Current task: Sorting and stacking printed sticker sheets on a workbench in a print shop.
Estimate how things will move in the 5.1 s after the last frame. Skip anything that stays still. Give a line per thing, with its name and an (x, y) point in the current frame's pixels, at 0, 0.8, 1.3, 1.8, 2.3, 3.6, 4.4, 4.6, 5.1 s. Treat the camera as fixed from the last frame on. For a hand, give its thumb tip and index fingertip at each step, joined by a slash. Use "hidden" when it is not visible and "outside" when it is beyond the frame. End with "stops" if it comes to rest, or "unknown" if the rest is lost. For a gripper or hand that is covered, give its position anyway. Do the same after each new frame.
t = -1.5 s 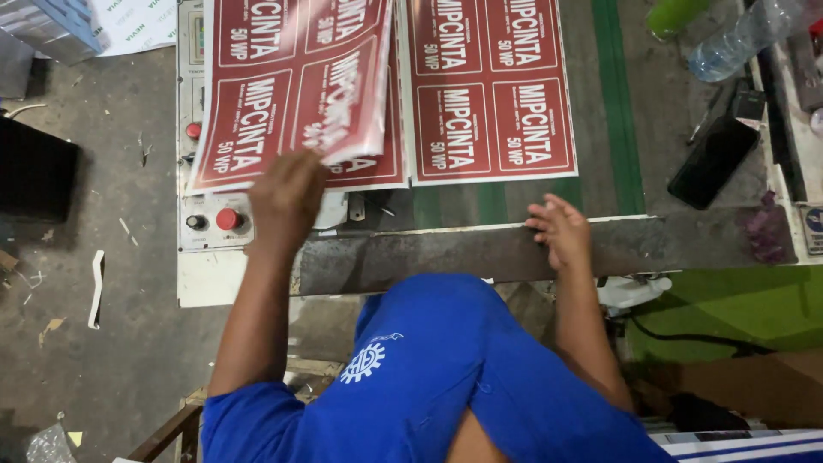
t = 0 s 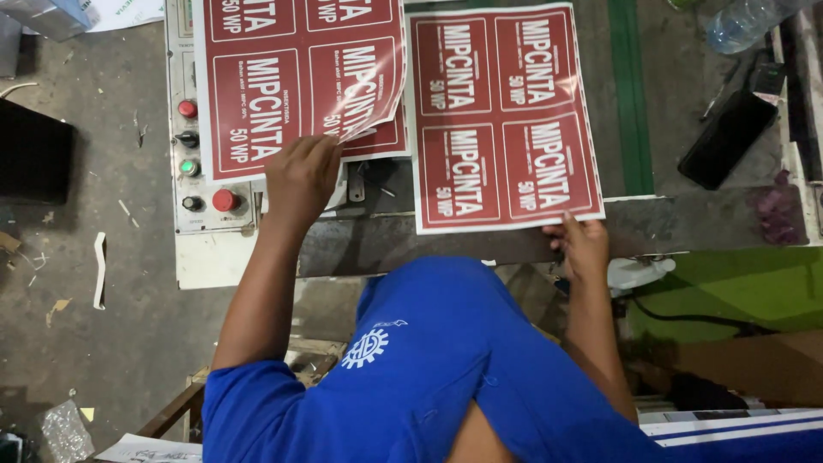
red MIPCINTA sticker sheet: (502, 118) (516, 20) (516, 20) (516, 20) hidden hidden hidden hidden hidden
red MIPCINTA sticker sheet: (302, 51) (349, 86) (454, 110) (515, 138) (499, 86) outside hidden hidden hidden
red MIPCINTA sticker sheet: (383, 139) (383, 139) (383, 139) (301, 48) (295, 44) (492, 130) (489, 88) (477, 40) (477, 40)
red MIPCINTA sticker sheet: hidden hidden hidden hidden (384, 145) (384, 145) (290, 51) (272, 48) (343, 100)
left hand: (337, 147)/(332, 141) (427, 200)/(424, 183) (370, 168)/(351, 137) (339, 154)/(336, 148) (334, 153)/(336, 149) (357, 180)/(348, 155) (317, 145)/(316, 135) (282, 132)/(277, 125) (443, 210)/(443, 187)
right hand: (567, 211)/(566, 206) (460, 192)/(453, 178) (549, 201)/(548, 195) (585, 233)/(583, 227) (562, 169)/(561, 167) (576, 218)/(575, 211) (560, 166)/(557, 163) (557, 169)/(553, 166) (467, 191)/(459, 184)

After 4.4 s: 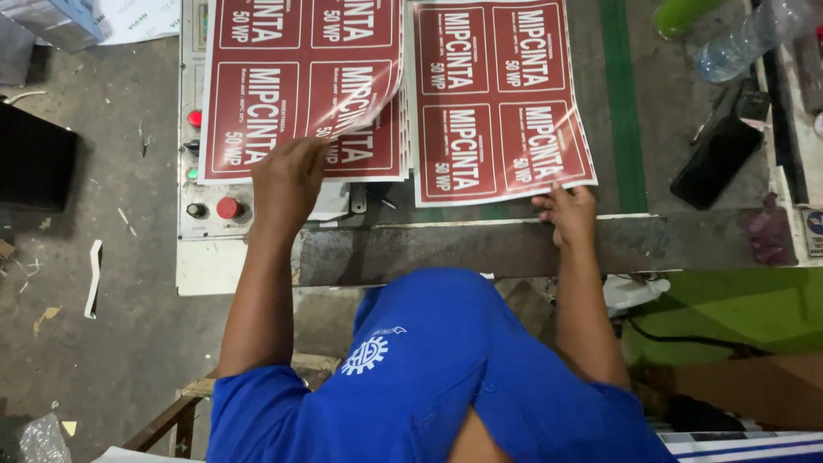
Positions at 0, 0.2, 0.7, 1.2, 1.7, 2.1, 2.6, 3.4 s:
red MIPCINTA sticker sheet: (495, 99) (487, 54) (487, 54) (487, 54) (487, 54) hidden hidden hidden
red MIPCINTA sticker sheet: (306, 62) (291, 57) (355, 108) (484, 139) (500, 154) (493, 94) (462, 7) (462, 7)
red MIPCINTA sticker sheet: (375, 152) (375, 152) (375, 152) (375, 152) (305, 69) (302, 62) (332, 80) (502, 127)
left hand: (324, 153)/(324, 143) (292, 138)/(287, 131) (444, 219)/(444, 197) (369, 199)/(354, 165) (336, 164)/(331, 160) (333, 159)/(328, 158) (394, 198)/(391, 183) (359, 186)/(345, 158)
right hand: (556, 181)/(553, 179) (553, 185)/(549, 181) (467, 202)/(459, 196) (571, 231)/(569, 225) (570, 244)/(571, 236) (554, 176)/(554, 173) (506, 194)/(503, 183) (576, 222)/(575, 215)

